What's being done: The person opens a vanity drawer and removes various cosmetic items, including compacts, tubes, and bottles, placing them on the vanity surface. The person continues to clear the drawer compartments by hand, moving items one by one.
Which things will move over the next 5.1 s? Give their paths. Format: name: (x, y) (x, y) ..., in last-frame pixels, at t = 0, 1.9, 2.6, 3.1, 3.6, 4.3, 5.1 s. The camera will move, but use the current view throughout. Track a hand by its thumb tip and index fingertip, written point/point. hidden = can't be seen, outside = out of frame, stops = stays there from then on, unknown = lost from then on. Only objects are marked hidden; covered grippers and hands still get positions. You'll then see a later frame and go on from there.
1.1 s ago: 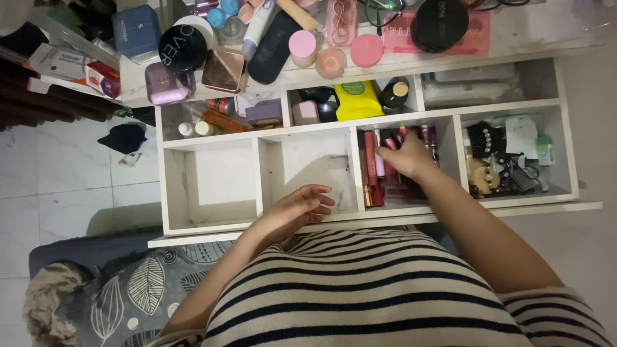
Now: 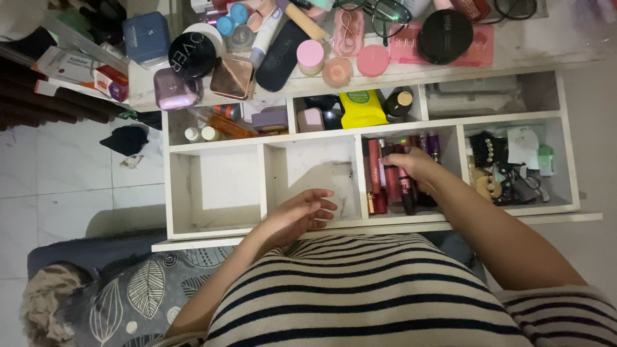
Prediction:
bunch of pink and dark lip products: (400, 173) hidden outside outside hidden hidden hidden
bunch of lilac and red lip gloss tubes: hidden (379, 165) (379, 165) (379, 165) (379, 165) (376, 178) (378, 174)
left hand: (319, 202)/(332, 195) (292, 212)/(294, 199) (293, 209)/(295, 199) (293, 206)/(296, 193) (309, 197)/(314, 184) (349, 173)/(358, 169) (349, 177)/(360, 173)

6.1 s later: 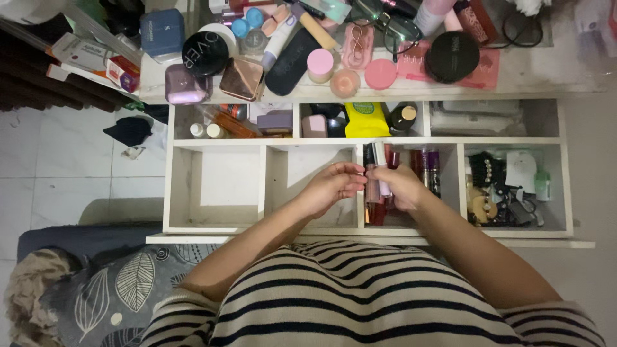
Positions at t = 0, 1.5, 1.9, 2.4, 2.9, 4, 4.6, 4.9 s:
bunch of lilac and red lip gloss tubes: (377, 175) outside outside outside hidden hidden hidden hidden
rose gold lipstick: (367, 214) (367, 214) (367, 214) (367, 214) (367, 214) (369, 214) (389, 205) (365, 146)
bunch of purple and brown makeup tubes: (426, 169) (426, 169) (426, 169) (426, 169) (426, 169) (424, 157) (412, 162) (403, 167)
left hand: (351, 177)/(361, 171) (301, 149)/(302, 137) (301, 151)/(303, 140) (301, 152)/(303, 141) (312, 165)/(317, 154) (372, 209)/(377, 204) (378, 205)/(388, 198) (362, 161)/(363, 148)
right hand: (372, 173)/(367, 172) (308, 11)/outside (304, 7)/outside outside (404, 173)/(398, 167) (412, 174)/(427, 164) (398, 184)/(423, 172) (396, 189)/(418, 171)

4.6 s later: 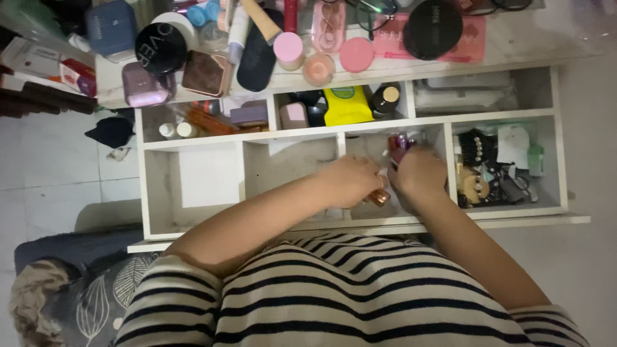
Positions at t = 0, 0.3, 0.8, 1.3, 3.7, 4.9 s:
rose gold lipstick: (377, 197) (345, 139) outside hidden (207, 5) (207, 5)
bunch of purple and brown makeup tubes: (402, 147) (390, 153) (383, 149) (385, 144) outside hidden
left hand: (366, 196)/(376, 189) (344, 154)/(344, 140) (236, 6)/(219, 4) outside/(219, 1) (274, 187)/(278, 174) (283, 188)/(287, 175)
right hand: (388, 171)/(413, 157) (385, 177)/(408, 157) (384, 175)/(402, 150) (389, 169)/(400, 144) outside (323, 89)/(320, 64)

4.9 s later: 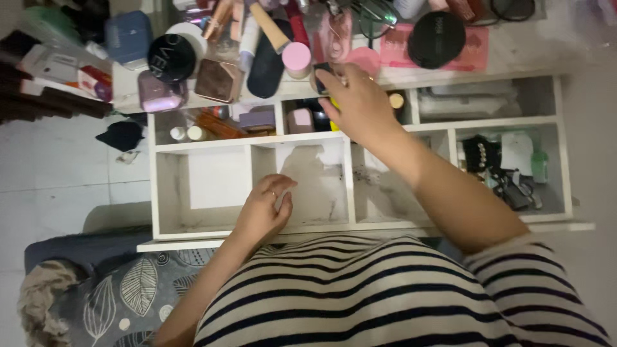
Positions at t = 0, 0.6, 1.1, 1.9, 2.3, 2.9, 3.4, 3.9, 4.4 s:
mauve lip tint with black cap: (325, 79) (316, 18) (301, 22) stops
yellow wipes pack: (335, 114) (335, 114) (339, 105) (336, 109) (354, 114) (377, 32) hidden hidden hidden
left hand: (288, 198)/(293, 185) (271, 208)/(275, 196) (270, 206)/(275, 195) (298, 245)/(297, 224) (282, 240)/(298, 220) (281, 240)/(299, 224) (292, 230)/(291, 229) (290, 224)/(295, 220) (288, 221)/(296, 211)
right hand: (328, 103)/(325, 79) (333, 48)/(328, 31) (326, 138)/(339, 135) (357, 127)/(347, 107) (406, 124)/(395, 104) (438, 49)/(434, 28) outside unknown

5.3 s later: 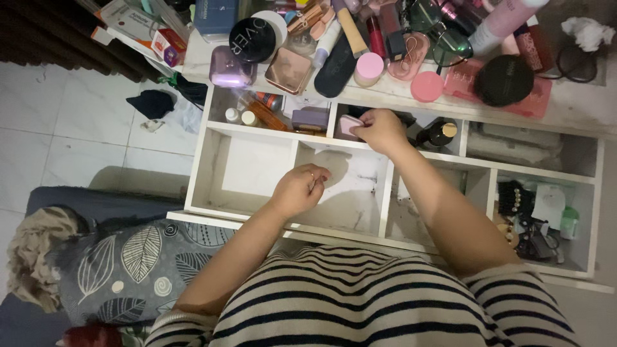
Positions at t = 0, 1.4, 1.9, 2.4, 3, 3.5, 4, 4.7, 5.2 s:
round peach jar: (387, 102) (387, 102) (362, 129) (363, 134) (421, 114) (431, 80) stops
pale pink square compact: (351, 126) (394, 88) stops
dark bottle with gold cap: (439, 134) (439, 134) (439, 134) (439, 134) (439, 134) (439, 134) (439, 131) (431, 134) (456, 124)
right hand: (353, 133)/(362, 124) (390, 127)/(378, 118) (370, 136)/(372, 125) (371, 136)/(375, 131) (430, 127)/(436, 122) (454, 111)/(454, 107) (428, 139)/(450, 135) (421, 143)/(438, 137) (466, 130)/(485, 121)

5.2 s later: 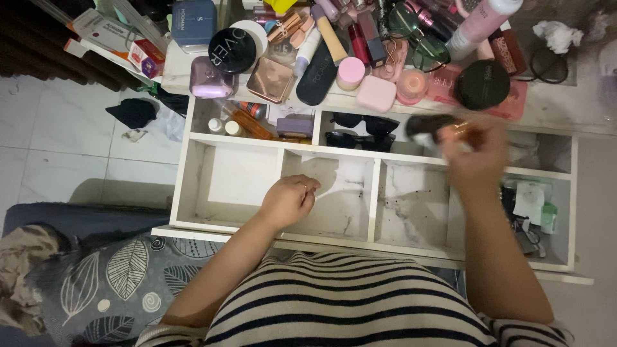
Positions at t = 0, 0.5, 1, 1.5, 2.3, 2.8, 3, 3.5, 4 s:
dark bottle with gold cap: (439, 129) (542, 84) (531, 80) stops
flat purple compact: (294, 126) (294, 126) (294, 126) (294, 126) (290, 127) (286, 128) (323, 121) (426, 24) (340, 8)
right hand: (449, 133)/(467, 124) (556, 80)/(576, 75) (545, 105)/(563, 98) (449, 185)/(455, 173) (303, 140)/(299, 135) (299, 138)/(296, 121) (337, 137)/(337, 110) (429, 55)/(431, 28) (352, 29)/(345, 8)

